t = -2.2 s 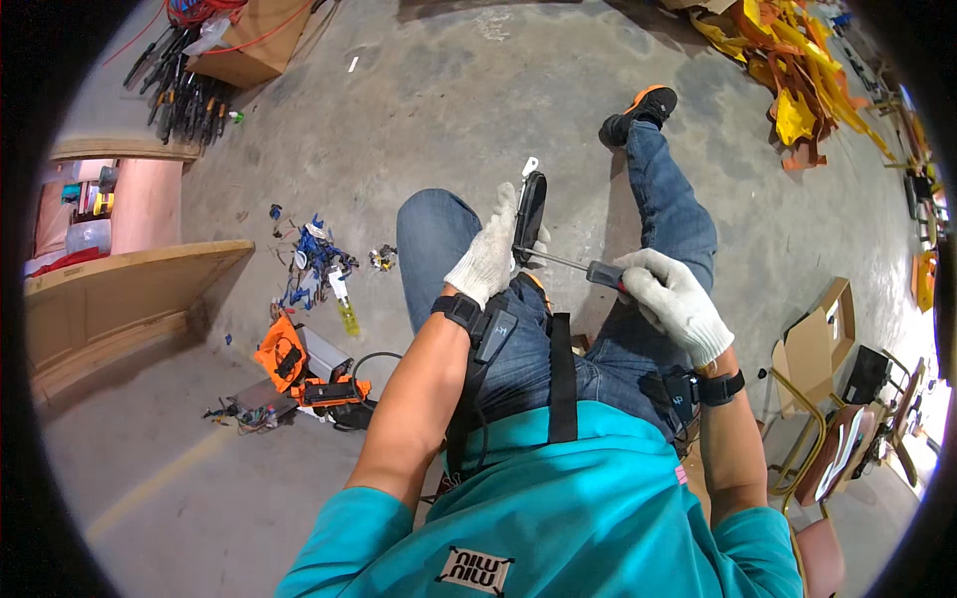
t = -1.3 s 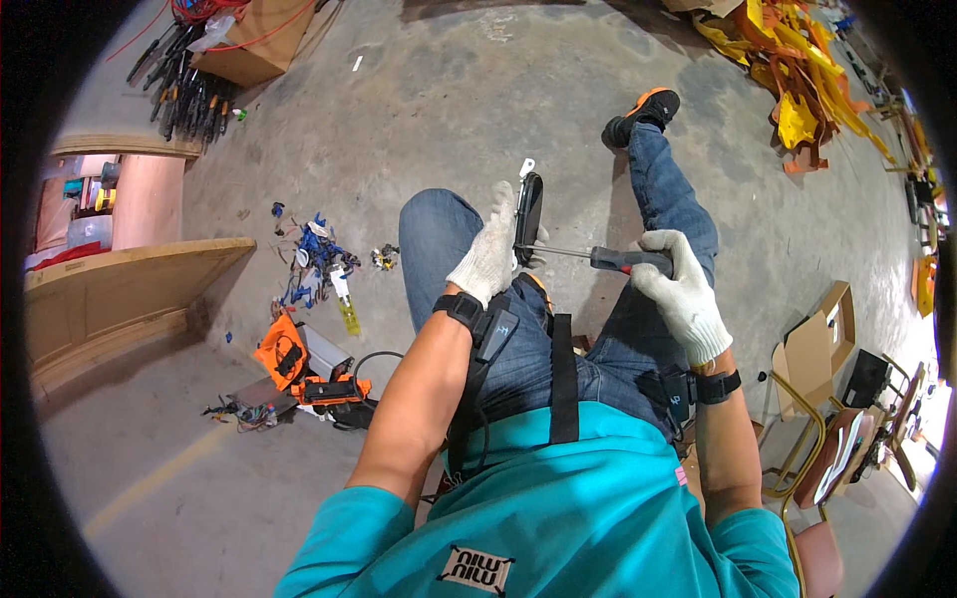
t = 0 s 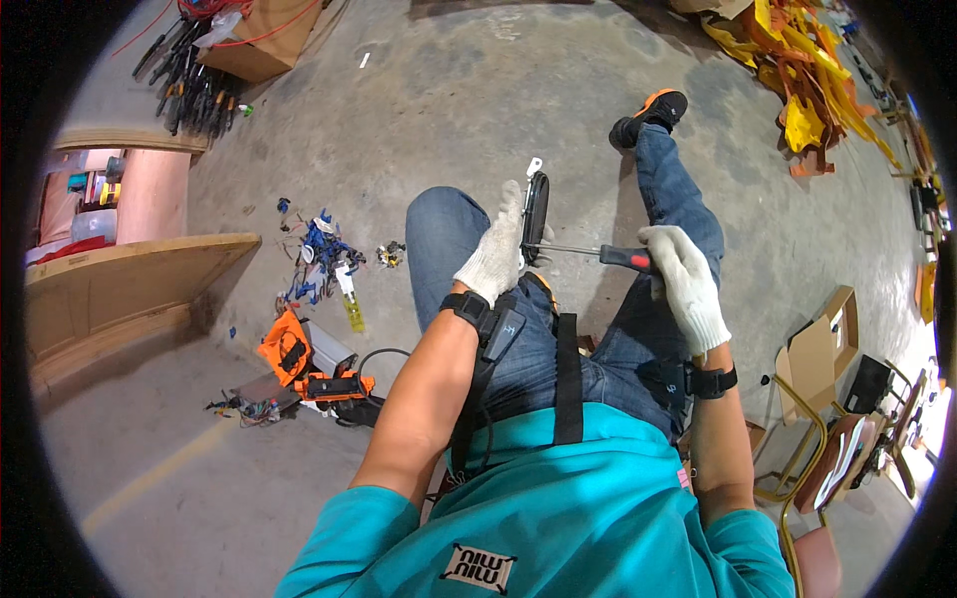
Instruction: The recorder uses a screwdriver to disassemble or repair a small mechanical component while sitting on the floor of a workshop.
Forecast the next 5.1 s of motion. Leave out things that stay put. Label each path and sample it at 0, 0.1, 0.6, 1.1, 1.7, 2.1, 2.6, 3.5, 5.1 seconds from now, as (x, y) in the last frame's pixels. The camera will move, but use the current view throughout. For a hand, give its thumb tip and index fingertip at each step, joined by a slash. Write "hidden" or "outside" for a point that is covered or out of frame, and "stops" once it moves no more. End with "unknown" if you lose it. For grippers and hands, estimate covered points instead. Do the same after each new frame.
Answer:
gray and red handled screwdriver: (606, 254) (607, 253) (607, 253) (608, 253) (607, 257) (607, 254) (608, 254) (616, 248) (565, 235)
left hand: (506, 181)/(545, 220) (505, 182)/(545, 221) (508, 188)/(544, 213) (509, 184)/(545, 206) (504, 186)/(541, 212) (503, 185)/(541, 218) (506, 181)/(545, 219) (505, 184)/(542, 217) (528, 198)/(544, 226)
right hand: (650, 244)/(642, 239) (658, 242)/(651, 229) (658, 248)/(650, 233) (665, 241)/(656, 226) (650, 258)/(643, 251) (653, 243)/(647, 239) (652, 244)/(647, 233) (662, 254)/(656, 236) (553, 250)/(559, 240)

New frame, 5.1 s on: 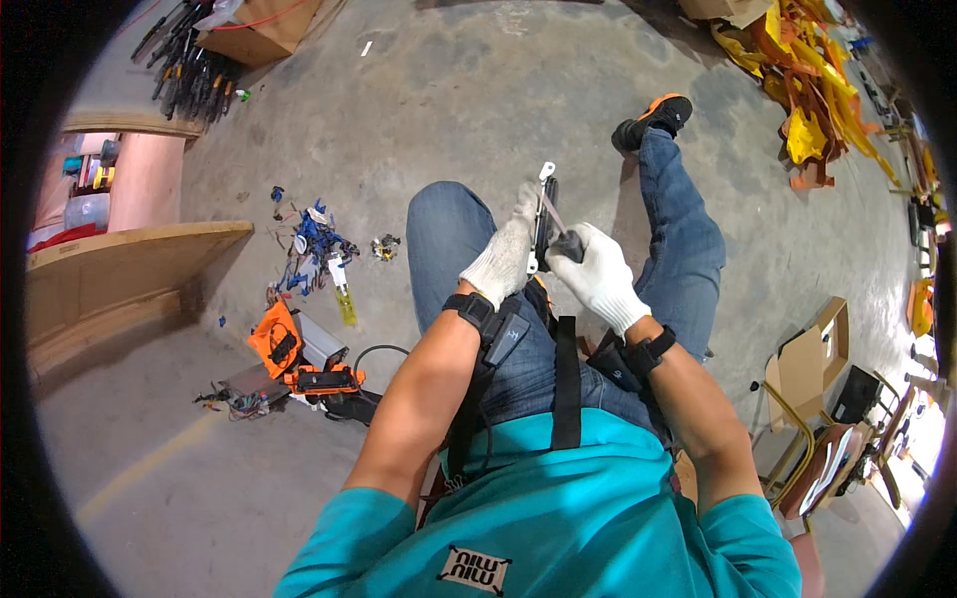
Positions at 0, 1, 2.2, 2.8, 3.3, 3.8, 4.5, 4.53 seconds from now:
gray and red handled screwdriver: (567, 238) (623, 232) (608, 258) (604, 260) (610, 263) (613, 249) stops
left hand: (531, 198)/(545, 227) (511, 191)/(538, 206) (503, 186)/(535, 206) (515, 188)/(541, 207) (520, 191)/(542, 207) (520, 192)/(543, 207) (523, 200)/(543, 206) (524, 200)/(543, 207)
right hand: (555, 252)/(560, 242) (601, 242)/(605, 248) (635, 281)/(621, 252) (635, 272)/(617, 255) (632, 283)/(622, 257) (679, 234)/(648, 243) (663, 241)/(650, 245) (661, 241)/(649, 247)

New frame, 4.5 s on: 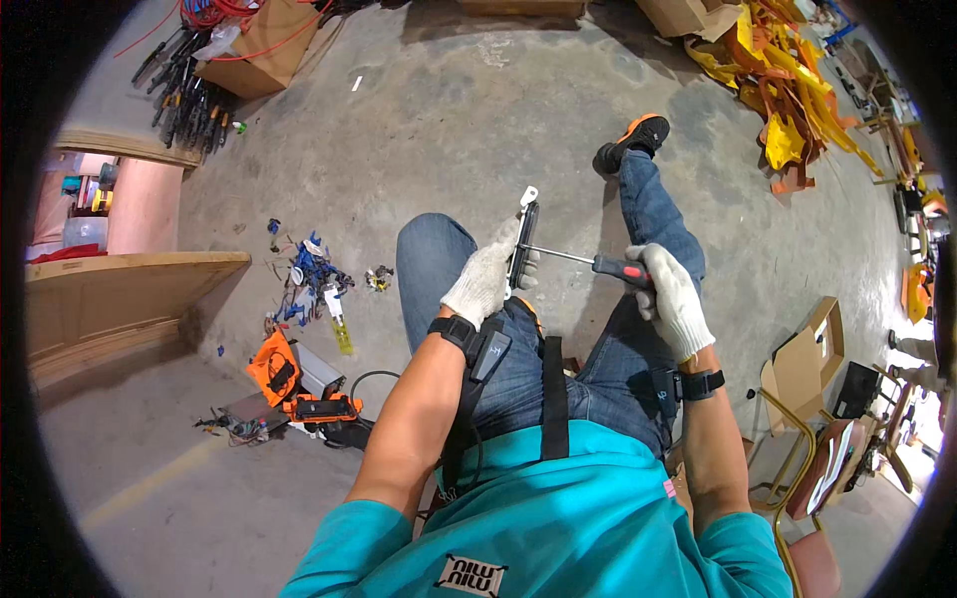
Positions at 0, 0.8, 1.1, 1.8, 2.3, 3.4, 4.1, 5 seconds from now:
right hand: (640, 256)/(630, 264) (653, 255)/(639, 242) (648, 250)/(634, 250) (649, 256)/(639, 242) (656, 248)/(642, 239) (653, 250)/(638, 245) (645, 253)/(636, 244) (652, 260)/(645, 244)

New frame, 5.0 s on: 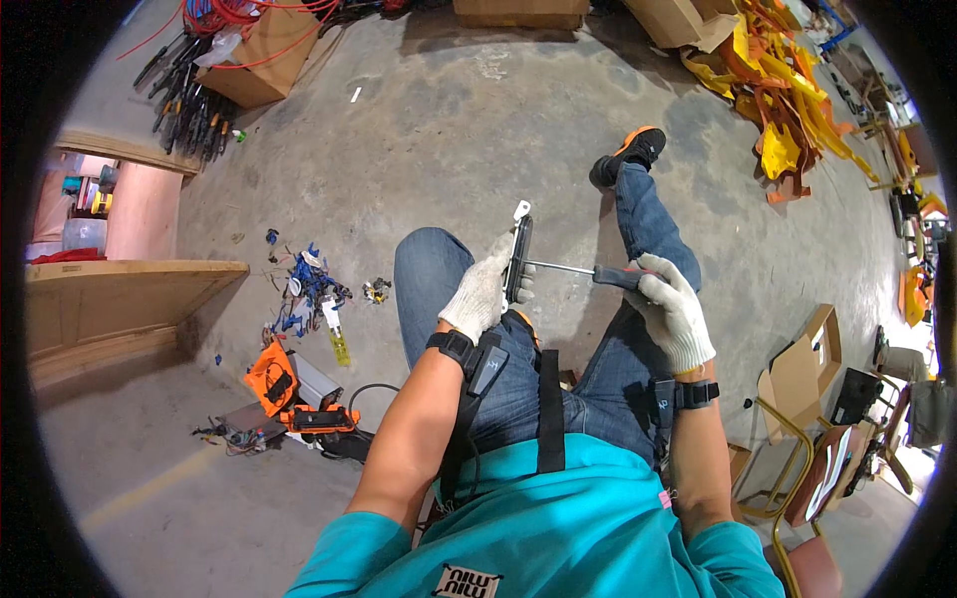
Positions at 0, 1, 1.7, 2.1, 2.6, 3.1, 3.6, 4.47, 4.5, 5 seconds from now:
black oval component with silver bracket: (516, 257) (517, 262) (493, 261) (502, 263) (501, 265) (499, 267) (505, 270) (515, 252) stops
gray and red handled screwdriver: (600, 274) (521, 273) (502, 260) (513, 257) (510, 260) (507, 262) (510, 264) (606, 269) (606, 269) (599, 281)
left hand: (505, 237)/(524, 249) (511, 257)/(527, 268) (489, 264)/(505, 268) (498, 266)/(509, 278) (496, 261)/(498, 279) (490, 270)/(499, 277) (497, 273)/(505, 283) (497, 234)/(522, 249) stops
right hand: (648, 275)/(640, 258) (534, 288)/(533, 269) (517, 283)/(525, 262) (520, 281)/(527, 258) (517, 281)/(527, 257) (515, 286)/(526, 267) (522, 284)/(533, 267) (626, 297)/(620, 274) (631, 299)/(623, 273) (637, 291)/(631, 275)

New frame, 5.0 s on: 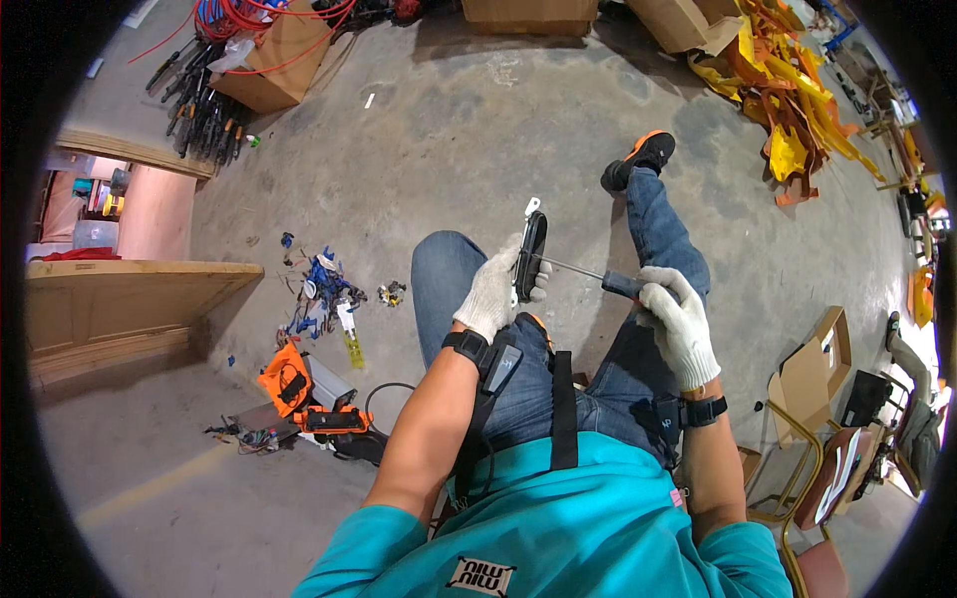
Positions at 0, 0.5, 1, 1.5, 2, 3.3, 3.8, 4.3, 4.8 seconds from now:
black oval component with silver bracket: (529, 253) (531, 254) (531, 255) (534, 261) (537, 263) (535, 263) (552, 265) stops
gray and red handled screwdriver: (610, 281) (607, 281) (608, 282) (612, 280) (616, 278) (577, 265) (576, 269) (578, 265) (592, 309)
left hand: (511, 238)/(535, 244) (515, 248)/(534, 242) (518, 242)/(537, 243) (522, 240)/(544, 253) (528, 240)/(549, 267) (527, 247)/(543, 248) (549, 248)/(561, 244) (558, 248)/(566, 244) (549, 243)/(564, 261)
right hand: (647, 291)/(642, 275) (645, 289)/(638, 275) (652, 280)/(641, 273) (652, 278)/(649, 269) (652, 279)/(649, 265) (558, 263)/(556, 250) (559, 263)/(563, 257) (564, 264)/(574, 263) (569, 270)/(580, 269)

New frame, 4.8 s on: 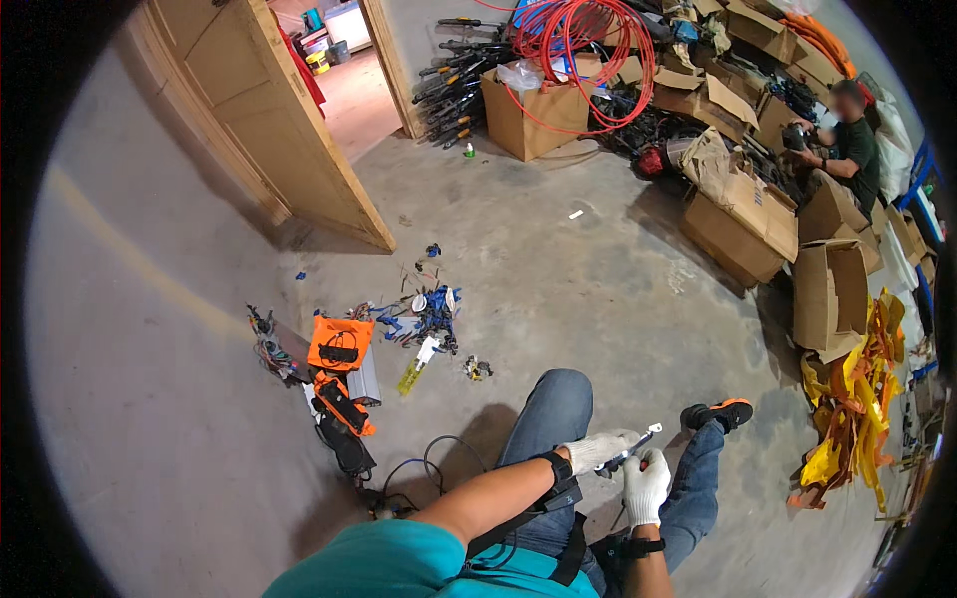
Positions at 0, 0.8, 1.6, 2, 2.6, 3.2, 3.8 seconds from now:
black oval component with silver bracket: (627, 451) (612, 435) (611, 428) (612, 427) (617, 426) (621, 432) (627, 451)
gray and red handled screwdriver: (627, 496) (611, 509) (612, 510) (623, 501) (630, 465) (637, 471) (627, 492)
left hand: (639, 434)/(636, 452) (613, 412)/(622, 434) (609, 407)/(622, 426) (610, 400)/(625, 422) (613, 404)/(627, 418) (616, 420)/(626, 430) (633, 446)/(643, 438)
right hand: (634, 460)/(640, 464) (637, 480)/(637, 476) (637, 480)/(632, 480) (658, 468)/(652, 467) (612, 458)/(640, 428) (619, 461)/(637, 436) (640, 438)/(657, 429)

